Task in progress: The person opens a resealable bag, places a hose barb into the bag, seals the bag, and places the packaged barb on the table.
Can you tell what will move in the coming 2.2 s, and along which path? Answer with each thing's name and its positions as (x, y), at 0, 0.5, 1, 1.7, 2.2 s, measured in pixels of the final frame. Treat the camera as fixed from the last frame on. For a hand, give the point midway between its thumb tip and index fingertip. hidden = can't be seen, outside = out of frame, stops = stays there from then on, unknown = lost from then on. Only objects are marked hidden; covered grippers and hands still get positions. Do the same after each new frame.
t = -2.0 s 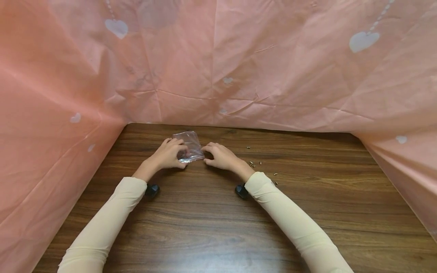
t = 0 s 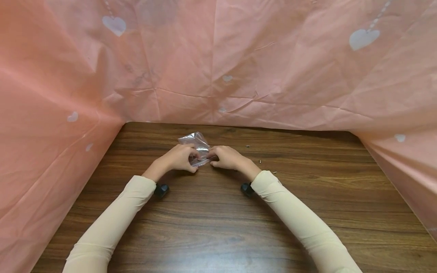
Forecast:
right hand: (212, 160) (214, 162) (220, 165) (221, 168) (222, 168)

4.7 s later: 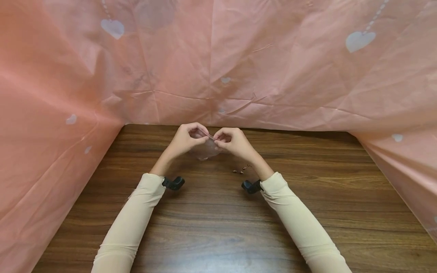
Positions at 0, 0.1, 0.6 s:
left hand: (212, 136) (213, 135) (224, 138)
right hand: (219, 141) (220, 140) (228, 141)

